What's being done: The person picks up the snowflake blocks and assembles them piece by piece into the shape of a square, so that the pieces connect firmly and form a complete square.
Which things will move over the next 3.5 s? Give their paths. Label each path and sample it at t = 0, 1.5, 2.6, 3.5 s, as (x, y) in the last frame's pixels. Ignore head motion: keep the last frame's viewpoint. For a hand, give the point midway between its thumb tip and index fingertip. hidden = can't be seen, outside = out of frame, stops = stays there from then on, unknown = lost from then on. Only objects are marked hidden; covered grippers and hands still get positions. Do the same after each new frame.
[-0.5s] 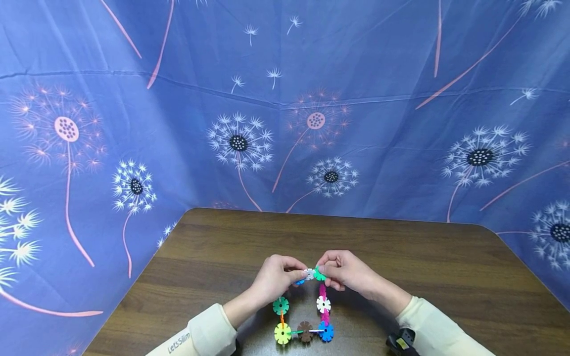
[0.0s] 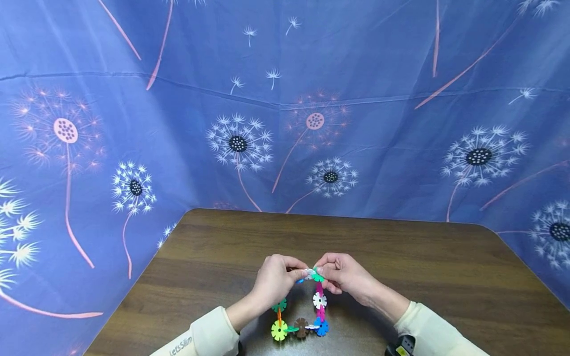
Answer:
colorful snowflake block square: (301, 305) (315, 300) (319, 304) (321, 315)
right hand: (321, 274) (328, 280) (329, 281) (327, 289)

